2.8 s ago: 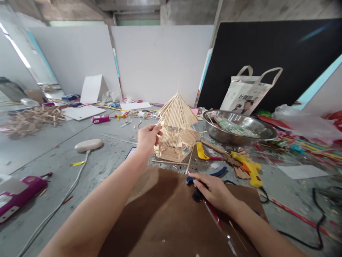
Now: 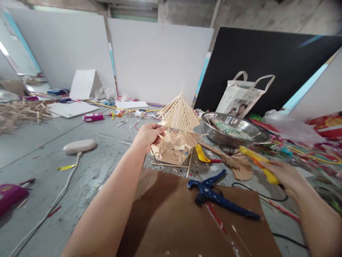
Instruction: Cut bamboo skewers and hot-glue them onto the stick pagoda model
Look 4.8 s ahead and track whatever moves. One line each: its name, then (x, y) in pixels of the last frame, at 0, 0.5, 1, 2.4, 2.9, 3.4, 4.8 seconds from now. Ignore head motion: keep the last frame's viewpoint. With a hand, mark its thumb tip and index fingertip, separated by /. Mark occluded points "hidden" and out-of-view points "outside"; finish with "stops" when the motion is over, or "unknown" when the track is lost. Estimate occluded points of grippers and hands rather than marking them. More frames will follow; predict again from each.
yellow hot glue gun: (247, 156) (248, 127) (194, 120) (188, 113) (187, 113) (189, 113) (190, 115)

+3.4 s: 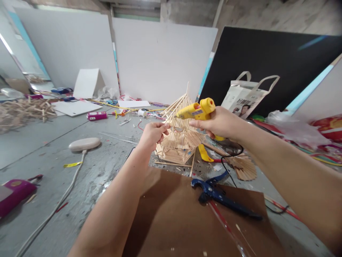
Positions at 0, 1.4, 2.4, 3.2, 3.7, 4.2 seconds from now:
yellow hot glue gun: (199, 111) (200, 113) (199, 116) (211, 112) (267, 147) hidden
left hand: (170, 123)/(169, 129) (170, 123)/(172, 128) (170, 123)/(172, 126) (169, 123)/(172, 127) (167, 128)/(171, 132) (188, 158)/(188, 163)
right hand: (190, 124)/(192, 124) (189, 124)/(192, 126) (188, 128)/(188, 125) (199, 122)/(202, 127) (249, 146)/(251, 149) unknown

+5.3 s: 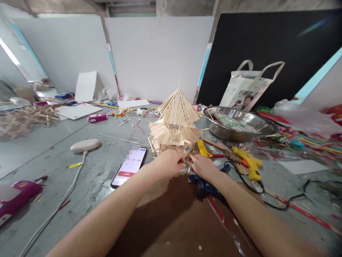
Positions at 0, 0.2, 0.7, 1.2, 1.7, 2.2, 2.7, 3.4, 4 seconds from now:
long bamboo skewer: (180, 161) (182, 161) (171, 135) (159, 127) (159, 127) (159, 129) (158, 132) (158, 137) (158, 137)
left hand: (182, 164)/(183, 165) (184, 166)/(184, 163) (171, 139)/(173, 139) (160, 123)/(163, 123) (162, 124)/(165, 123) stops
right hand: (188, 161)/(189, 162) (191, 162)/(191, 164) (197, 157)/(197, 152) (190, 166)/(186, 166) (189, 167)/(185, 168) stops

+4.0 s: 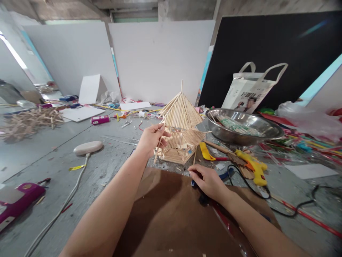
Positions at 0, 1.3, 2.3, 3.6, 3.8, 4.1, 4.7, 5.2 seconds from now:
blue pipe cutter: (203, 193) (203, 193) (213, 193) (242, 171) (237, 169) (213, 179) (203, 188) (202, 189)
long bamboo skewer: (160, 140) (160, 140) (186, 136) (187, 173) (190, 173) (191, 175) (194, 183) (196, 184)
left hand: (165, 127)/(168, 126) (165, 127)/(168, 130) (187, 138)/(191, 143) (188, 175)/(189, 182) (189, 176)/(188, 185) (190, 178)/(185, 186) (194, 184)/(192, 190) (194, 187)/(194, 190)
right hand: (192, 172)/(188, 173) (191, 173)/(187, 173) (214, 179)/(218, 183) (236, 187)/(214, 172) (228, 186)/(216, 173) (214, 190)/(208, 173) (211, 200)/(199, 180) (213, 203)/(199, 182)

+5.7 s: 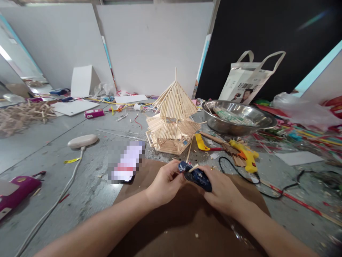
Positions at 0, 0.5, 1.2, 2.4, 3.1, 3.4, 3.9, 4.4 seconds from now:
left hand: (189, 173)/(186, 178) (189, 175)/(189, 179) (192, 176)/(193, 186) (192, 177)/(188, 188) (192, 177)/(185, 186) (192, 177)/(185, 186) (191, 177)/(187, 187) (190, 170)/(187, 179)
right hand: (205, 187)/(194, 171) (204, 186)/(195, 173) (208, 188)/(196, 173) (204, 188)/(197, 176) (202, 186)/(197, 173) (203, 187)/(197, 175) (203, 185)/(196, 170) (204, 185)/(199, 178)

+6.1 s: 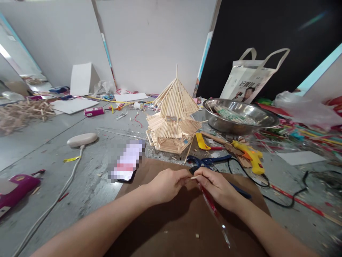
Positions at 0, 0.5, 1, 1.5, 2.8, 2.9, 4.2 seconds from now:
long bamboo skewer: (191, 178) (192, 181) (155, 172) (170, 173) stops
short bamboo skewer piece: hidden hidden (199, 175) (191, 180) (156, 110) stops
left hand: (188, 181)/(191, 184) (194, 184)/(200, 190) (182, 178)/(184, 178) (193, 183)/(189, 185) (160, 110)/(160, 117) (160, 110)/(160, 117) (156, 110)/(156, 115)
right hand: (196, 176)/(196, 183) (197, 174)/(198, 185) (200, 167)/(207, 183) (194, 179)/(201, 192) (195, 181)/(194, 190) (194, 181)/(195, 191) (251, 155)/(258, 163)

